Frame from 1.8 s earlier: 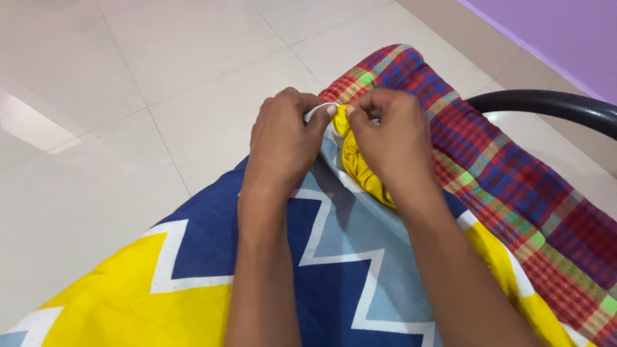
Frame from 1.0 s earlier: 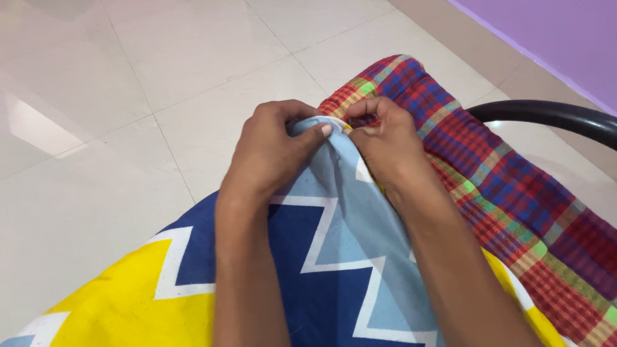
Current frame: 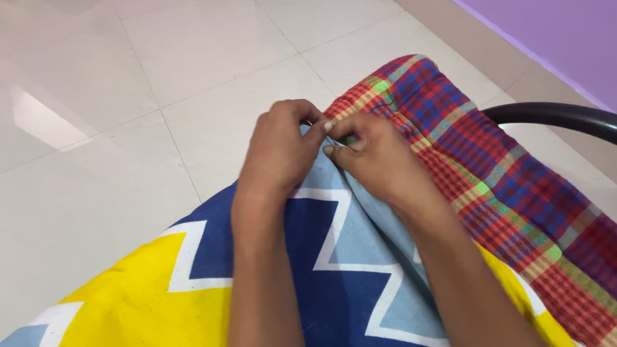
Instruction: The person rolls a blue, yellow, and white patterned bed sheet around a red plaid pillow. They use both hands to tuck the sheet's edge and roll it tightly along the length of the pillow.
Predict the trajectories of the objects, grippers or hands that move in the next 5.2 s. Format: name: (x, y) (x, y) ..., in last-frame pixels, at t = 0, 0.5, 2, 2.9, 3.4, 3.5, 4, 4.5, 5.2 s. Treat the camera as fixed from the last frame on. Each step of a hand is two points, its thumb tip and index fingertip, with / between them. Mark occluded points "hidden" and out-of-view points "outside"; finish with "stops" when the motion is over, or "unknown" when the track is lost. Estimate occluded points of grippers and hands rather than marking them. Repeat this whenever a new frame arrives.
blue, yellow and white zigzag bed sheet: (313, 273) (313, 274) (285, 275) (282, 291) (278, 289) (279, 288) (261, 298) (262, 301) (273, 311)
left hand: (329, 120)/(323, 120) (329, 122)/(323, 117) (271, 161)/(279, 154) (274, 166)/(282, 150) (272, 161)/(276, 155) (266, 154)/(268, 158) (261, 155)/(242, 150) (263, 150)/(249, 166) (258, 137)/(238, 163)
right hand: (323, 147)/(324, 134) (343, 161)/(335, 152) (288, 174)/(282, 173) (285, 186)/(299, 169) (284, 173)/(273, 181) (282, 174)/(270, 183) (257, 185)/(265, 182) (254, 205)/(264, 191) (260, 194)/(263, 184)

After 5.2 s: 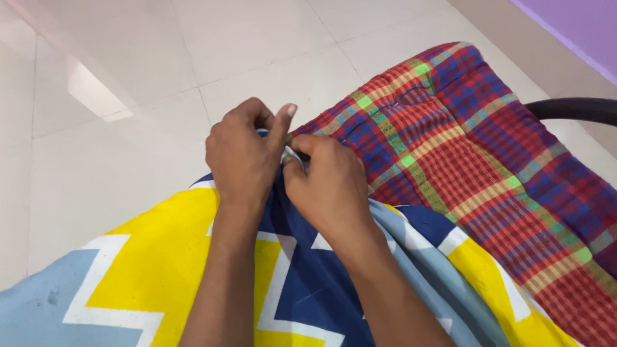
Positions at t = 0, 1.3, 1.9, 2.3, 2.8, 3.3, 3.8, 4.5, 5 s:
blue, yellow and white zigzag bed sheet: (287, 272) (237, 282) (225, 284) (227, 285) (217, 285) (188, 311) (162, 318) (162, 316) (158, 312)
left hand: (292, 108)/(270, 132) (256, 140)/(249, 149) (233, 166)/(226, 168) (234, 151)/(226, 163) (227, 169)/(219, 177) (210, 183)/(202, 181) (202, 190)/(194, 181) (169, 187)/(170, 166) (167, 183)/(153, 196)
right hand: (288, 162)/(292, 154) (271, 171)/(270, 160) (254, 179)/(258, 158) (221, 205)/(240, 171) (238, 192)/(225, 194) (222, 197)/(225, 189) (211, 209)/(224, 203) (186, 202)/(197, 193) (175, 207)/(185, 184)

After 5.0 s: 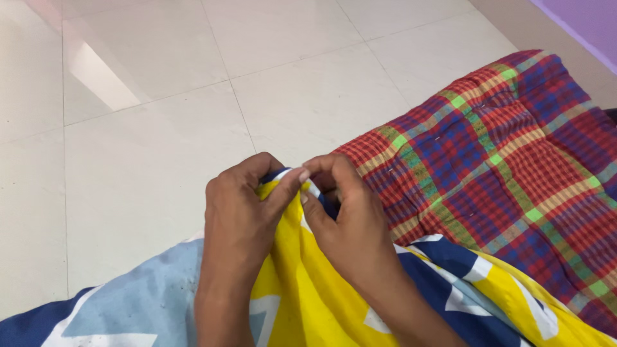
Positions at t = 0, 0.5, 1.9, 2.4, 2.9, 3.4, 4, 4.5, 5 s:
blue, yellow and white zigzag bed sheet: (299, 291) (291, 295) outside outside outside outside (225, 340) outside outside
left hand: (300, 173)/(278, 186) (292, 176)/(271, 182) (254, 218)/(229, 197) (203, 212)/(175, 177) (208, 220)/(209, 191) (204, 213)/(205, 217) (219, 229)/(196, 229) (164, 247)/(159, 246) (155, 229)/(175, 223)
right hand: (306, 196)/(311, 175) (288, 209)/(298, 185) (277, 230)/(279, 217) (229, 244)/(223, 200) (225, 239)/(225, 217) (212, 234)/(196, 240) (232, 241)/(241, 218) (233, 226)/(242, 206) (177, 299)/(191, 248)

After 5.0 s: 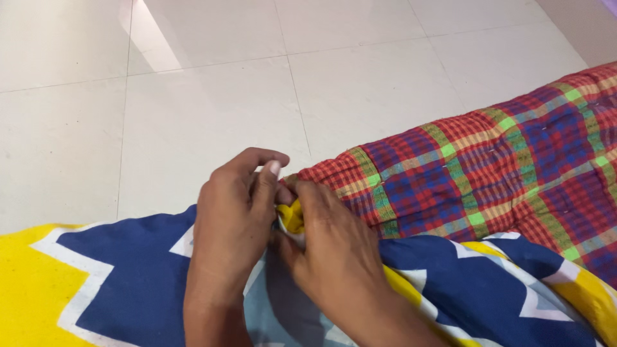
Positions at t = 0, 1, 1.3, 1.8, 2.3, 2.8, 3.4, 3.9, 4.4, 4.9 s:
blue, yellow and white zigzag bed sheet: (284, 292) (285, 287) (291, 287) (293, 298) (304, 325) (280, 329) (249, 316) (270, 294) (266, 293) (261, 292)
left hand: (275, 162)/(284, 163) (309, 184)/(291, 174) (306, 189)/(288, 170) (294, 171)/(281, 176) (290, 168)/(280, 175) (291, 167)/(280, 174) (289, 167)/(280, 172) (298, 170)/(280, 167) (269, 180)/(275, 171) (263, 183)/(253, 180)
right hand: (278, 235)/(293, 191) (315, 192)/(315, 178) (325, 178)/(325, 166) (318, 179)/(319, 169) (317, 177)/(322, 169) (318, 175)/(323, 167) (315, 168)/(316, 160) (324, 157)/(317, 145) (290, 200)/(290, 181) (267, 206)/(247, 199)

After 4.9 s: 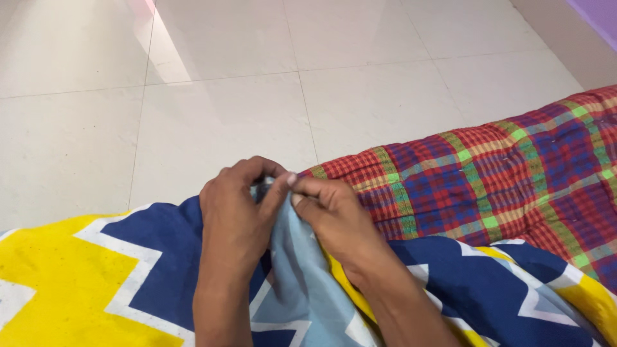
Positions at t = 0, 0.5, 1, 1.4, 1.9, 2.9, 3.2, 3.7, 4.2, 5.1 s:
blue, yellow and white zigzag bed sheet: (284, 284) (282, 287) (266, 289) (250, 293) (220, 299) (209, 301) (202, 299) (234, 298) (241, 301) (150, 316)
left hand: (291, 178)/(280, 175) (260, 196)/(240, 203) (254, 191)/(239, 193) (233, 193)/(234, 201) (229, 193)/(235, 186) (224, 181)/(231, 182) (221, 178)/(227, 177) (226, 183)/(231, 178) (221, 183)/(226, 180) (197, 197)/(204, 186)
right hand: (293, 200)/(274, 193) (270, 227)/(266, 226) (266, 215)/(264, 210) (256, 219)/(255, 194) (255, 224)/(256, 195) (255, 209)/(257, 183) (247, 211)/(247, 187) (250, 239)/(247, 206) (252, 233)/(246, 209) (228, 230)/(233, 195)

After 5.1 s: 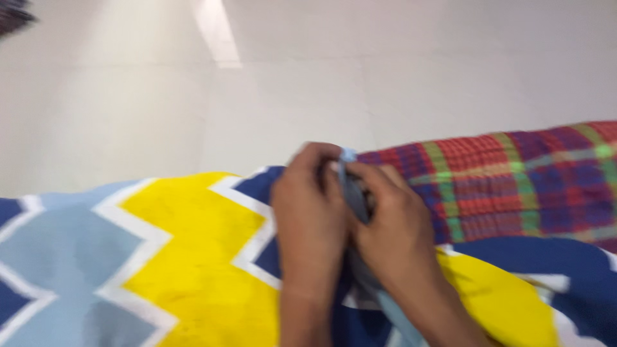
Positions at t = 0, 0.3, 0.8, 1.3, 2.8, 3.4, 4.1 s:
blue, yellow and white zigzag bed sheet: (275, 272) (254, 274) (308, 309) outside (299, 333) (304, 319) (276, 334)
left hand: (327, 164)/(332, 154) (337, 163)/(343, 157) (309, 158)/(313, 152) (328, 180)/(324, 165) (330, 156)/(315, 168) (334, 178)/(314, 174) (326, 164)/(310, 167)
right hand: (343, 201)/(350, 168) (346, 204)/(355, 170) (330, 185)/(328, 160) (333, 192)/(345, 164) (334, 189)/(329, 176) (341, 188)/(343, 169) (340, 182)/(351, 144)

